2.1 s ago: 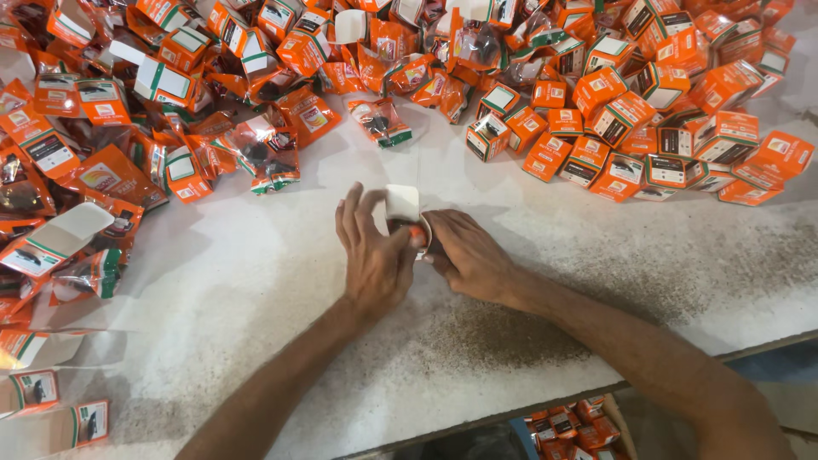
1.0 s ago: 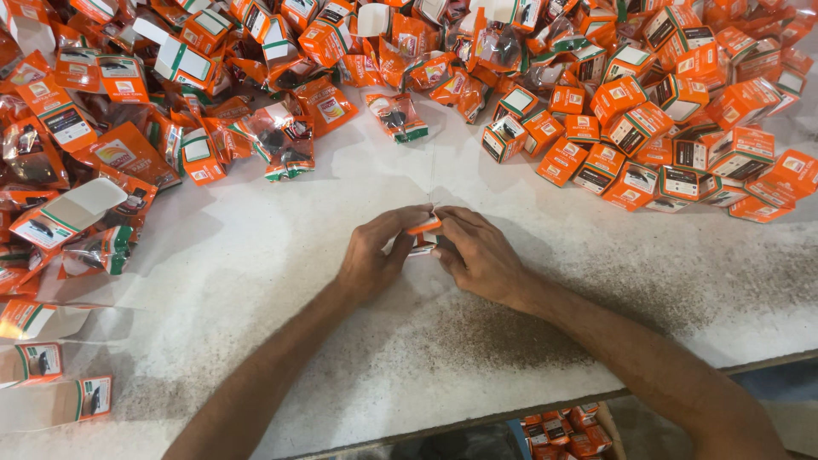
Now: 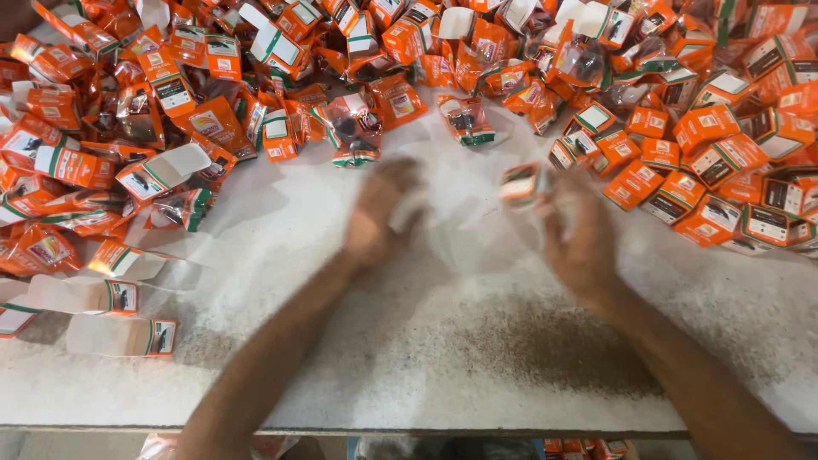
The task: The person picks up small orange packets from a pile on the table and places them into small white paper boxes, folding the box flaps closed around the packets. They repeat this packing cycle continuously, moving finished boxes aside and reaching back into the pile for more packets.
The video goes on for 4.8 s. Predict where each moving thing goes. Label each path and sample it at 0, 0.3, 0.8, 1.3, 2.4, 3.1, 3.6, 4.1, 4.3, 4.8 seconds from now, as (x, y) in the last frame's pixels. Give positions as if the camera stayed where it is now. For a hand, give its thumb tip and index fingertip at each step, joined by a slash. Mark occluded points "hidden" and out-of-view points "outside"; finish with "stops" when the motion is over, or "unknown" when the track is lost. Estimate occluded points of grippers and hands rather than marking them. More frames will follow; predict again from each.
small orange carton with white flap: (524, 187) (592, 191) (592, 191) (592, 191) (592, 191) (592, 191) (592, 191) (592, 191) (592, 191) hidden
small orange carton with white flap: (277, 47) (275, 42) (480, 225) (472, 231) (480, 235) (471, 237) (473, 237) (478, 239) (483, 242) (537, 165)
orange and clear plastic packet: (350, 129) (350, 129) (350, 129) (420, 163) (486, 221) (468, 229) hidden hidden hidden hidden
left hand: (423, 208)/(421, 182) (272, 42)/(246, 16) (431, 180)/(428, 170) (406, 191)/(406, 170) (469, 230)/(465, 217) (457, 233)/(471, 223) (475, 229)/(474, 210) (471, 251)/(479, 237) (466, 259)/(472, 252) (456, 250)/(456, 223)
right hand: (539, 204)/(551, 184) (498, 233)/(530, 187) (486, 249)/(498, 208) (477, 258)/(485, 218) (478, 264)/(488, 218) (488, 263)/(470, 219) (484, 261)/(485, 233) (480, 262)/(503, 232) (479, 262)/(501, 223) (525, 176)/(550, 132)

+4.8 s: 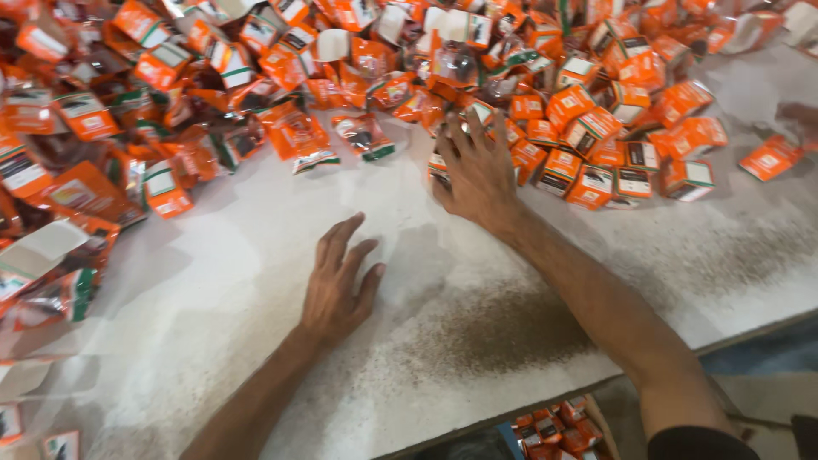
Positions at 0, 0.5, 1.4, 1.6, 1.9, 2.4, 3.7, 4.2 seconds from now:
small orange carton with white flap: (441, 167) (580, 170) hidden hidden hidden hidden hidden hidden
small orange carton with white flap: (460, 28) (460, 28) (455, 26) (441, 95) (415, 222) (421, 265) (398, 261) (402, 271)
orange and clear plastic packet: (299, 138) (299, 138) (299, 138) (282, 127) (333, 191) (398, 243) (392, 259) hidden
left hand: (380, 267)/(373, 241) (367, 272)/(360, 242) (373, 250)/(370, 223) (337, 173)/(325, 134) (338, 203)/(333, 179) (405, 279)/(401, 267) (380, 247)/(392, 250) (396, 290)/(402, 261)
right hand: (433, 180)/(443, 135) (563, 185)/(586, 142) (474, 49)/(474, 10) unknown

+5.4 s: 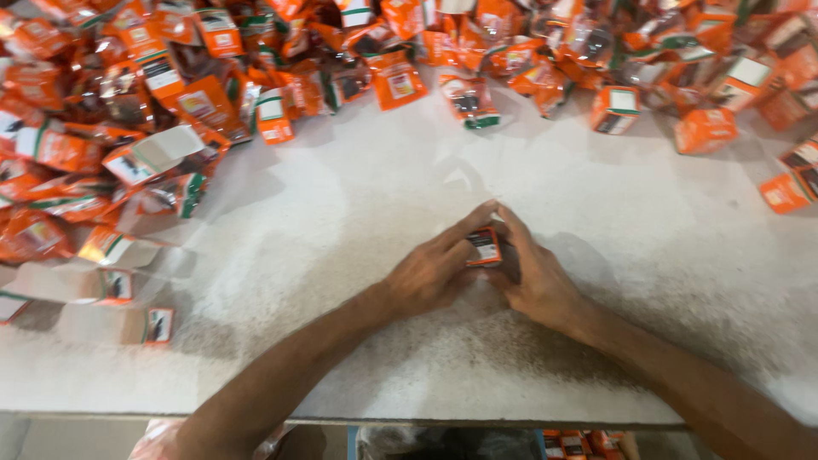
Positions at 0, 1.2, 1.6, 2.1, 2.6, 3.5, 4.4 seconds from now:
small orange carton with white flap: (482, 247) (673, 136) stops
small orange carton with white flap: (272, 118) (512, 217) (493, 231) (493, 236) (483, 230) (489, 241) (493, 238)
orange and clear plastic packet: (469, 100) (472, 96) (467, 173) (502, 228) (493, 230) hidden hidden
left hand: (477, 276)/(469, 257) (460, 126)/(499, 101) (472, 194)/(464, 156) (490, 263)/(496, 221) (480, 225)/(471, 195) (481, 242)/(498, 220) (483, 254)/(481, 249)
right hand: (487, 276)/(500, 209) (511, 238)/(529, 185) (501, 251)/(515, 202) (493, 257)/(502, 208) (490, 261)/(506, 210) (493, 258)/(504, 233) (500, 261)/(501, 215)

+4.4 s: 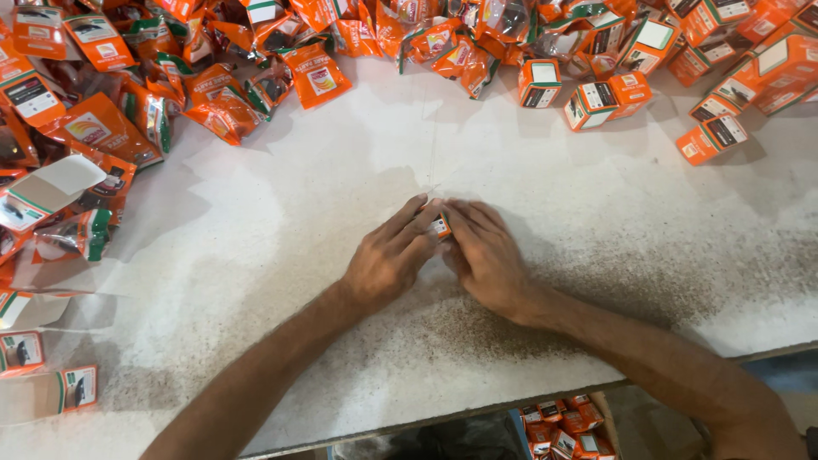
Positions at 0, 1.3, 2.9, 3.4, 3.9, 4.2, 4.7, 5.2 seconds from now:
small orange carton with white flap: (589, 105) (644, 84) hidden hidden hidden hidden hidden hidden
left hand: (431, 245)/(427, 241) (447, 243)/(435, 205) (494, 267)/(494, 247) (482, 257)/(487, 229) (507, 260)/(505, 237) (491, 282)/(481, 226) (482, 295)/(474, 238) (474, 277)/(472, 224)
right hand: (449, 249)/(443, 203) (646, 105)/(669, 60) outside outside unknown

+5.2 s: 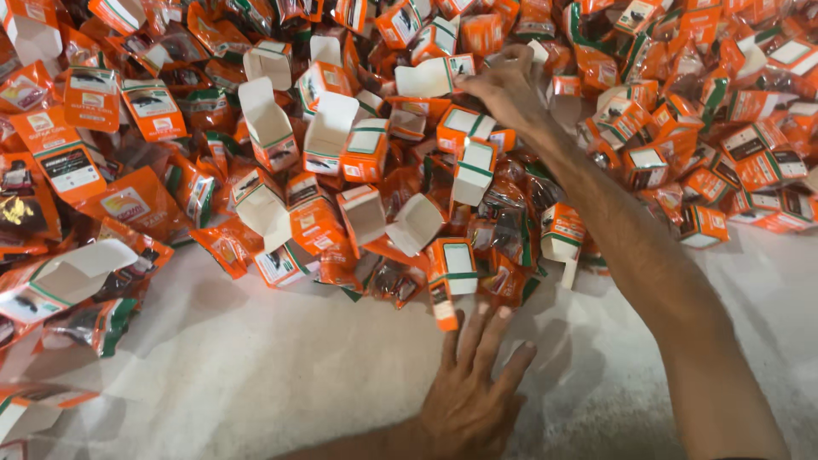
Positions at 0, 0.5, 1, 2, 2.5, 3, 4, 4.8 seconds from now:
small orange carton with white flap: (562, 235) (562, 235) (498, 222) (535, 341) (486, 313) (474, 337) (480, 367) (466, 360)
small orange carton with white flap: hidden (376, 186) (404, 201) stops
orange and clear plastic packet: hidden (496, 287) (497, 280) (457, 335) (404, 310) (426, 389) (485, 377) hidden
left hand: (515, 395)/(523, 343) (399, 273)/(378, 222) (489, 305)/(492, 250) (441, 368)/(473, 328) (413, 317)/(403, 279) (442, 379)/(429, 382) (471, 373)/(471, 348) (453, 346)/(454, 339)
right hand: (456, 90)/(460, 87) (562, 155)/(543, 127) (535, 182)/(537, 162) (529, 362)/(522, 321) (507, 328)/(525, 278) (466, 372)/(499, 319) (466, 395)/(480, 341) (468, 393)/(477, 361)

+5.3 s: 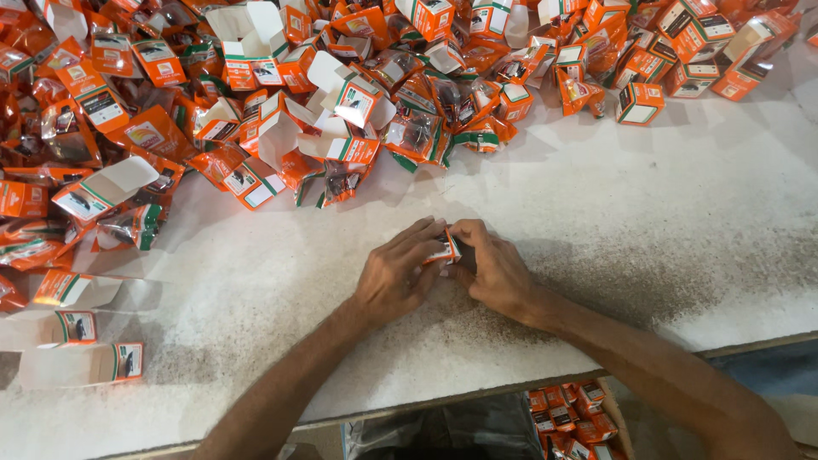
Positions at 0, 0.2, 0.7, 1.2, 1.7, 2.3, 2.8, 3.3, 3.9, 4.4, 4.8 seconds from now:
small orange carton with white flap: (445, 249) (444, 249) (447, 240) (498, 197) (625, 120) (625, 120) (625, 120) (625, 120) (625, 120) (625, 120) hidden
small orange carton with white flap: (357, 101) (357, 101) (357, 101) (357, 101) (491, 192) (468, 236) (439, 237) (437, 236) (434, 241) stops
orange and clear plastic packet: (417, 137) (417, 137) (417, 137) (417, 137) (417, 137) (437, 246) (435, 231) (438, 238) hidden hidden hidden
left hand: (437, 265)/(439, 243) (434, 258)/(430, 247) (434, 265)/(426, 256) (412, 210)/(399, 183) (454, 209)/(484, 184) (433, 252)/(426, 224) (443, 246)/(432, 224) (439, 241)/(428, 216) (425, 236)/(433, 229) (429, 255)/(439, 230) (441, 268)/(438, 250)
right hand: (442, 270)/(456, 231) (442, 272)/(451, 232) (450, 269)/(446, 230) (473, 216)/(488, 169) (474, 215)/(493, 165) (442, 260)/(447, 228) (437, 267)/(443, 222) (437, 272)/(442, 223) (437, 268)/(439, 233) (443, 267)/(458, 238) (447, 267)/(453, 236)

